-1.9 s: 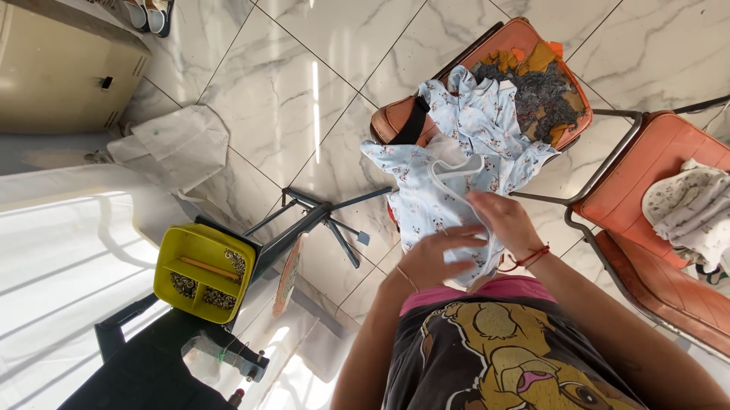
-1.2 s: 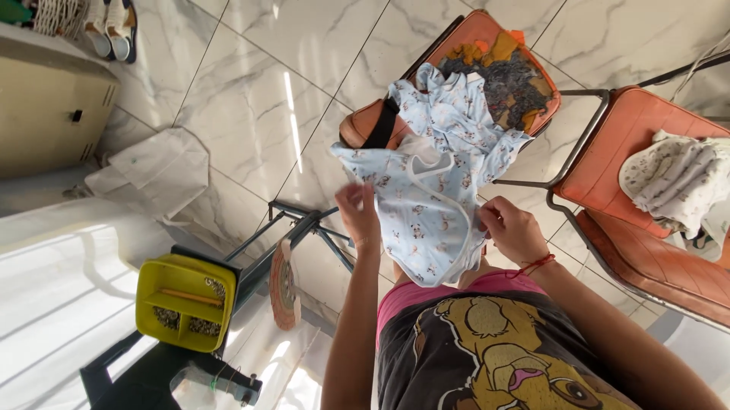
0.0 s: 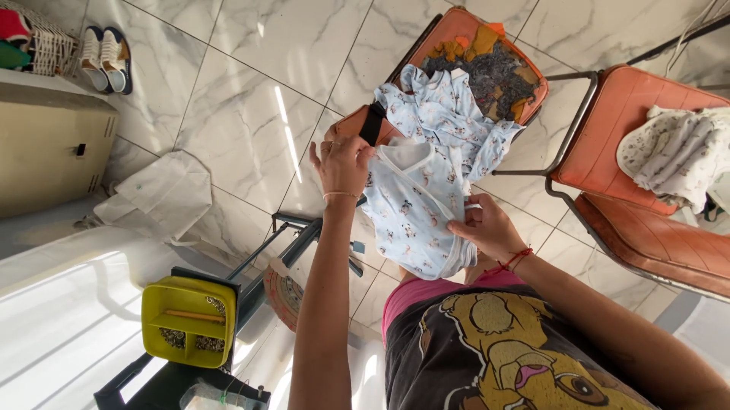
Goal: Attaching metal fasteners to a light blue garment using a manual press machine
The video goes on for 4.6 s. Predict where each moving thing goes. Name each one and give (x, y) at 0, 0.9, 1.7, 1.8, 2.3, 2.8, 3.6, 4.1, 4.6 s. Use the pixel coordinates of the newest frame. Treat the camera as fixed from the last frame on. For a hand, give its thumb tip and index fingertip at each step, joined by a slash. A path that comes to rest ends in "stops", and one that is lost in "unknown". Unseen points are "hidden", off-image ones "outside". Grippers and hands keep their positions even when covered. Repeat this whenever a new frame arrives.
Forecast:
light blue printed baby garment: (417, 210) (408, 198) (403, 195) (401, 193) (398, 197) (415, 211) (425, 212) (410, 211) (414, 206)
left hand: (374, 149)/(364, 150) (449, 218)/(448, 196) (460, 206)/(452, 190) (456, 207)/(450, 198) (456, 208)/(458, 173) (385, 160)/(376, 154) (379, 150)/(378, 149) (381, 235)/(377, 234) (407, 233)/(407, 222)
right hand: (447, 226)/(462, 205) (458, 196)/(456, 200) (455, 200)/(458, 199) (455, 200)/(458, 200) (449, 205)/(455, 205) (453, 207)/(455, 197) (456, 192)/(460, 187) (453, 201)/(449, 196) (467, 216)/(450, 187)

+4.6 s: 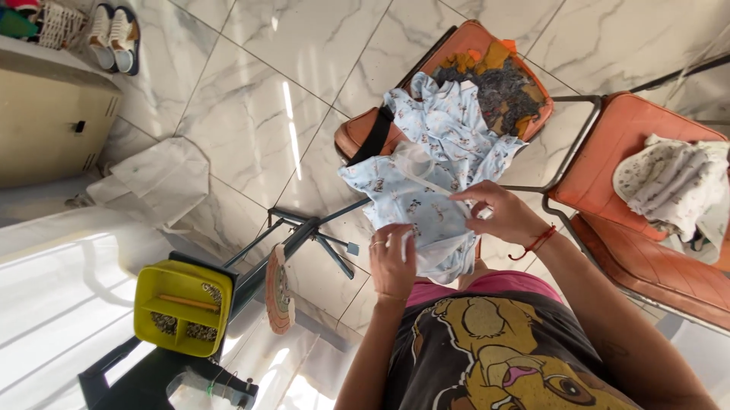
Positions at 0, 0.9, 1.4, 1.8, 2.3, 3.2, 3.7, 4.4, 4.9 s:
light blue printed baby garment: (420, 211) (417, 203) (417, 205) (414, 208) (414, 227) outside outside outside outside
left hand: (410, 236)/(412, 226) (455, 226)/(452, 209) (458, 221)/(462, 211) (454, 233)/(453, 216) (451, 256)/(448, 249) outside outside outside outside
right hand: (471, 224)/(456, 194) (462, 211)/(461, 206) (457, 213)/(457, 205) (458, 217)/(458, 206) (453, 240)/(452, 227) outside outside outside outside

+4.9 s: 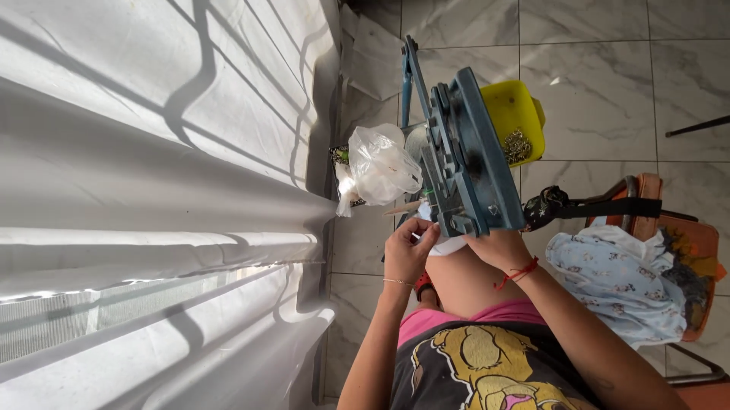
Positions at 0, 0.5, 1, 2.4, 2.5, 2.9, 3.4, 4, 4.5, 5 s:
light blue printed baby garment: (445, 241) (505, 240) (702, 317) outside outside outside (546, 326) (459, 294) (426, 269) (418, 263)
left hand: (436, 228)/(434, 231) (504, 267)/(501, 266) (698, 338)/(685, 334) outside outside outside/(729, 289) (574, 349)/(522, 262) (470, 274)/(465, 273) (430, 265)/(420, 283) (435, 260)/(432, 283)
right hand: (451, 225)/(454, 224) (496, 269)/(498, 263) outside outside outside outside (556, 313)/(552, 313) (461, 149)/(466, 155) (465, 166)/(477, 182) (441, 224)/(440, 218)

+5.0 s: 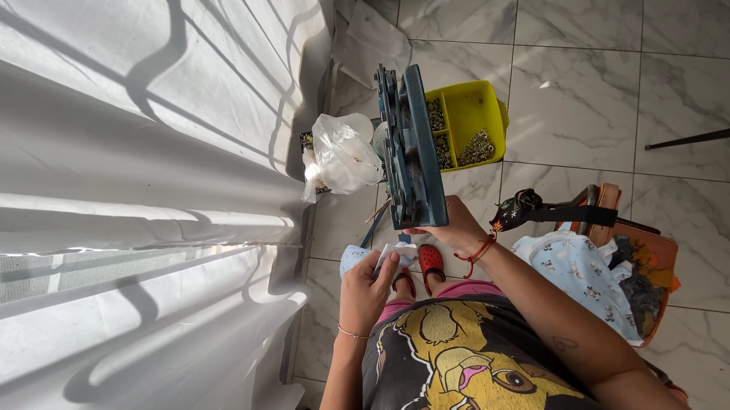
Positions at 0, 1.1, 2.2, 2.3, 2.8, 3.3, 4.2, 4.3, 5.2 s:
light blue printed baby garment: (376, 257) (391, 253) (389, 262) (390, 261) (393, 260) (388, 260) (387, 251) (388, 251) (359, 227)
left hand: (392, 255)/(388, 278) (406, 257)/(401, 274) (402, 255)/(404, 268) (401, 257)/(404, 268) (404, 255)/(404, 268) (402, 254)/(402, 265) (388, 238)/(399, 242) (389, 239)/(401, 242) (392, 220)/(393, 226)
right hand: (401, 222)/(401, 216) (477, 144)/(479, 139) (470, 141)/(469, 139) (475, 141)/(471, 140) (475, 145)/(475, 145) (483, 142)/(480, 137) (411, 206)/(404, 203) (415, 207)/(411, 193) (394, 213)/(397, 209)

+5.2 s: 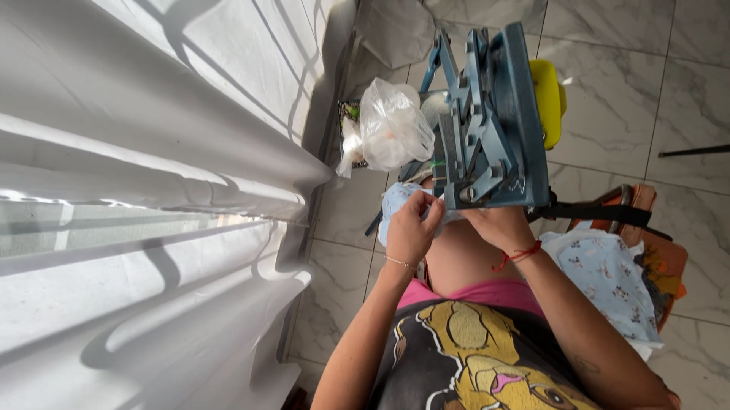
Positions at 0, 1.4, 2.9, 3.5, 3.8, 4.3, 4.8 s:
light blue printed baby garment: (405, 207) (442, 231) (437, 245) (448, 238) (450, 246) (447, 237) (448, 239)
left hand: (440, 202)/(437, 209) (415, 223)/(417, 233) (435, 227)/(428, 247) (440, 227)/(441, 233) (441, 229)/(443, 231) (439, 223)/(444, 222) (440, 218)/(445, 216)
right hand: (449, 194)/(452, 191) (483, 253)/(485, 257) (523, 123)/(524, 114) (524, 130)/(523, 126) (498, 162)/(499, 153) (460, 194)/(461, 181) (460, 196)/(458, 183)

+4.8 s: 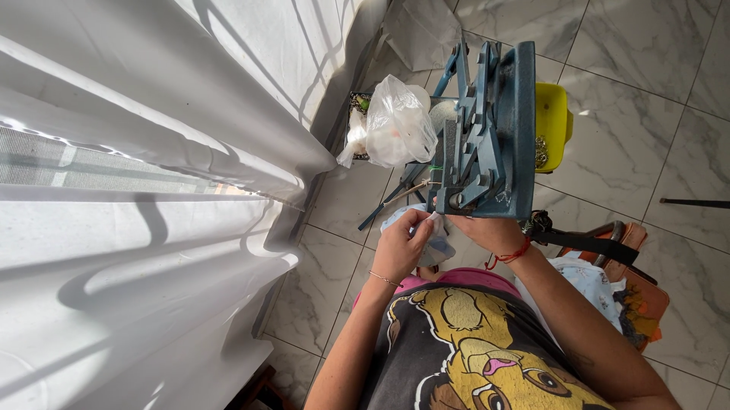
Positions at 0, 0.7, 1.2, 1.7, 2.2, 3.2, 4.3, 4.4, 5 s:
light blue printed baby garment: (431, 241) (446, 236) (437, 232) (430, 228) (414, 211) (464, 244) (468, 251) (470, 253) (423, 257)
left hand: (428, 220)/(433, 220) (433, 206)/(434, 209) (432, 202)/(430, 207) (430, 208)/(427, 212) (433, 217)/(434, 218) (474, 256)/(479, 254) (474, 284)/(462, 261) (475, 291)/(464, 263) (381, 237)/(388, 229)
right hand: (450, 202)/(450, 189) (455, 206)/(453, 199) (443, 202)/(445, 191) (442, 196)/(446, 203) (448, 234)/(453, 230) (480, 254)/(479, 237) (497, 259)/(488, 263) (495, 263)/(489, 270) (545, 221)/(511, 216)

